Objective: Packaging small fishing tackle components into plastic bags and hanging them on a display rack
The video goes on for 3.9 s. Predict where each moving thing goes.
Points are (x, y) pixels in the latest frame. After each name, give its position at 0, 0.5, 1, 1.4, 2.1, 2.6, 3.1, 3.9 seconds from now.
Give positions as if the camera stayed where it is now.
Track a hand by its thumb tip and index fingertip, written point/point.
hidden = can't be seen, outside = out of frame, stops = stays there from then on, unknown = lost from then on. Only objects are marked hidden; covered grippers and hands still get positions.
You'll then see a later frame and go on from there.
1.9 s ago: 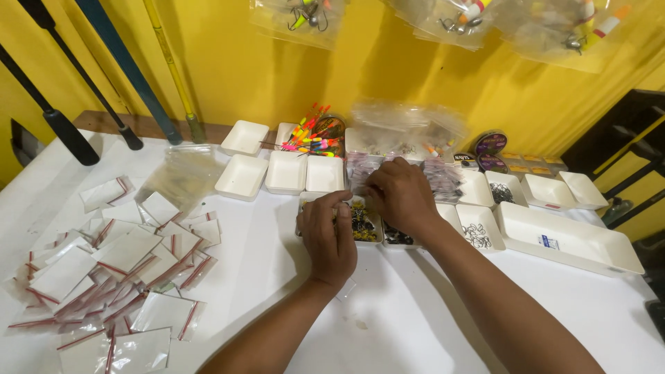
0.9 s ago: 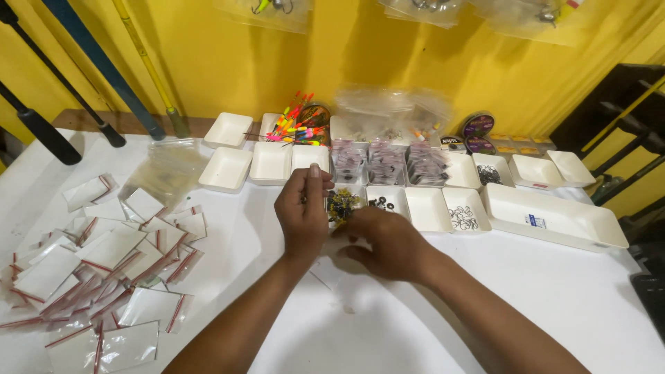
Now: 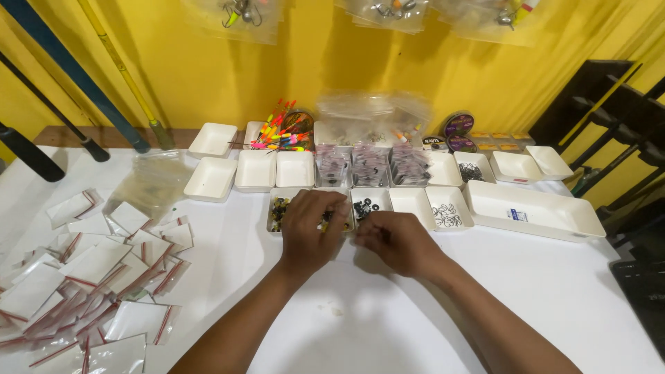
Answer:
small zip bag with white card: (349, 236) (369, 216) (363, 214) (372, 214) (379, 218) (376, 218) (352, 212) (352, 210)
left hand: (348, 203)/(347, 199) (368, 215)/(366, 205) (350, 206)/(356, 206) (361, 218)/(367, 210) (371, 226)/(372, 204) (375, 228)/(375, 206) (359, 213)/(351, 196) (361, 216)/(354, 198)
right hand: (360, 240)/(360, 235) (384, 214)/(381, 218) (380, 216)/(377, 209) (373, 229)/(370, 222) (373, 223)/(370, 220) (372, 226)/(366, 221) (394, 204)/(390, 199) (378, 208)/(383, 203)

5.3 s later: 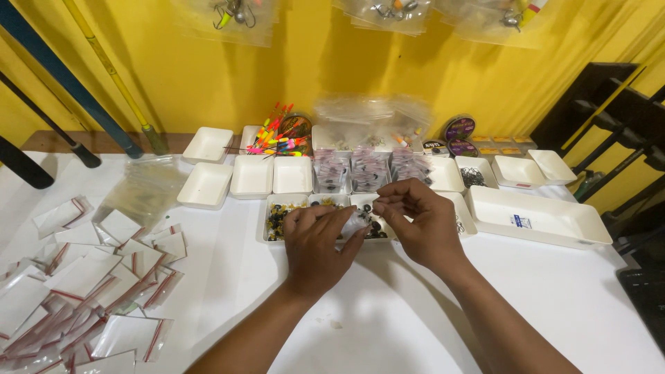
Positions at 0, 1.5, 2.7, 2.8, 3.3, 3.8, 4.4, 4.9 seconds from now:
black ring rod guide: (375, 206) (356, 219) (354, 222) (354, 221) hidden hidden hidden hidden
left hand: (366, 227)/(358, 205) (357, 224)/(349, 204) (362, 227)/(353, 207) (362, 227)/(354, 207) (352, 215)/(352, 211) (351, 213)/(353, 211) (356, 214)/(359, 212) (351, 210)/(352, 208)
right hand: (379, 206)/(382, 193) (371, 220)/(365, 206) (366, 227)/(367, 213) (369, 226)/(366, 213) (370, 212)/(367, 200) (369, 218)/(366, 213) (367, 219)/(372, 217) (367, 210)/(369, 205)

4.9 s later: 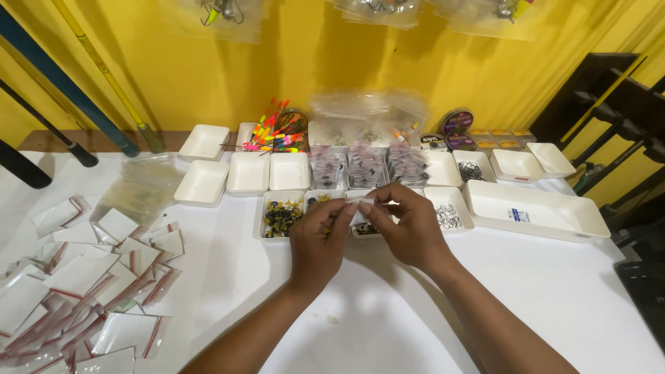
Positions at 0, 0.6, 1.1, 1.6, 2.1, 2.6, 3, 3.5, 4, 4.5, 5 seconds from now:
small zip bag with white card: (359, 211) (366, 202) (418, 154) outside outside outside outside stops
black ring rod guide: hidden hidden (421, 151) outside outside outside stops
bunch of bagged ring guides: hidden hidden hidden hidden hidden hidden hidden (362, 178) (361, 176) (373, 169) (411, 148)
left hand: (348, 206)/(350, 205) (359, 196)/(359, 195) (414, 158)/(408, 152) (410, 149)/(410, 150) (386, 150)/(388, 151) (381, 146)/(382, 144) (360, 157)/(360, 158) (351, 189)/(355, 162) (352, 192)/(353, 159) (371, 186)/(358, 144) (415, 159)/(415, 127)
right hand: (364, 207)/(367, 202) (374, 200)/(376, 199) (427, 151)/(422, 156) outside outside outside (507, 69)/(518, 65) (371, 192)/(367, 165) (367, 189)/(366, 173) (383, 171)/(380, 157) (423, 151)/(415, 136)

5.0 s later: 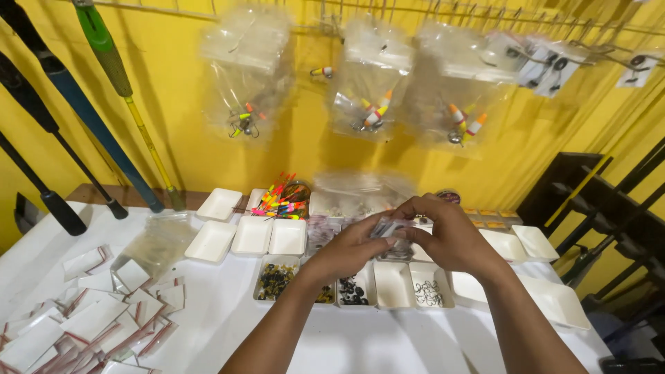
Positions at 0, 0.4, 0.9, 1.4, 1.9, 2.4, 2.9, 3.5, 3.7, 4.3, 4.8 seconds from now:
bunch of bagged ring guides: (391, 229) (421, 201) (439, 185) (426, 187) (414, 192) (371, 221) (368, 234) (368, 237) (368, 237) (365, 235) (356, 233)
left hand: (392, 239)/(396, 210) (429, 205)/(431, 193) (449, 191)/(442, 178) (449, 188)/(430, 182) (429, 201)/(415, 195) (365, 211)/(369, 210) (383, 241)/(369, 229) (353, 267)/(354, 235) (353, 260)/(355, 244) (350, 234)/(355, 234) (344, 221)/(349, 221)
right hand: (399, 233)/(393, 219) (434, 202)/(446, 183) (473, 175)/(466, 170) (462, 178)/(456, 167) (431, 194)/(434, 176) (378, 227)/(384, 213) (377, 249)/(367, 225) (379, 246)/(382, 238) (383, 247)/(386, 240) (378, 251)/(373, 236) (368, 250)/(363, 239)

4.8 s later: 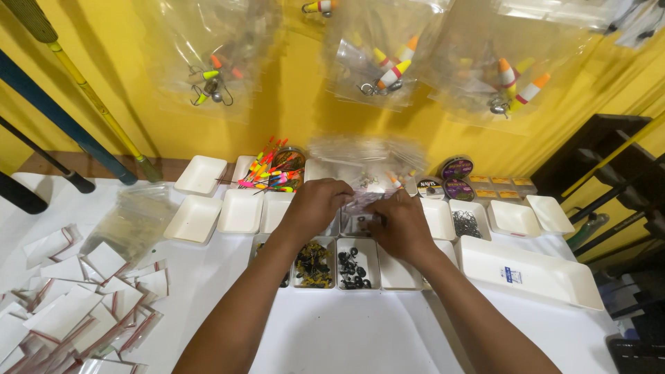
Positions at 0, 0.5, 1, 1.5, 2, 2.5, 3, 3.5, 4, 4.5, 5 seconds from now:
stack of bagged ring guides: hidden hidden hidden (398, 220) (396, 219) (394, 227) (412, 214) (427, 192) (440, 189) (437, 189) (475, 162)
left hand: (345, 196)/(351, 196) (323, 197)/(328, 192) (328, 205)/(334, 200) (355, 221)/(362, 217) (375, 237)/(377, 232) (382, 237)/(385, 231) (418, 225)/(406, 186) (437, 184)/(449, 177) (450, 184)/(452, 181) (453, 183)/(452, 185) (498, 168)/(493, 154)
right hand: (372, 227)/(366, 216) (368, 234)/(365, 212) (375, 236)/(371, 210) (415, 229)/(411, 212) (408, 240)/(404, 223) (409, 227)/(406, 216) (413, 225)/(410, 211) (457, 190)/(462, 170) (465, 183)/(474, 176) (478, 187)/(484, 157) (525, 154)/(538, 140)

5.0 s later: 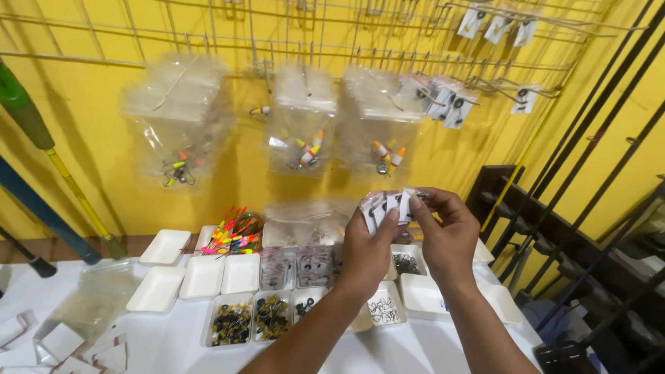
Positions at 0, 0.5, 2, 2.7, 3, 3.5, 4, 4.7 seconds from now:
stack of bagged ring guides: (384, 209) (404, 172) (375, 190) (377, 201) (381, 191) (385, 176) (393, 181) (392, 160)
packet with black ring guide: (412, 203) (464, 148) (458, 109) (458, 109) (458, 109) hidden hidden hidden
packet with black ring guide: hidden (424, 168) (407, 178) (410, 192) (415, 177) (448, 126) (448, 116) (435, 108)
left hand: (394, 211)/(393, 202) (420, 167)/(409, 158) (405, 181)/(396, 179) (400, 194)/(396, 190) (407, 182)/(401, 178) (400, 162)/(396, 172) (400, 179)/(399, 167) (411, 151)/(393, 149)
right hand: (413, 200)/(420, 189) (467, 140)/(485, 124) (435, 172)/(431, 164) (419, 188)/(432, 167) (423, 182)/(425, 175) (459, 125)/(460, 123) (455, 115)/(458, 116) (434, 114)/(441, 114)

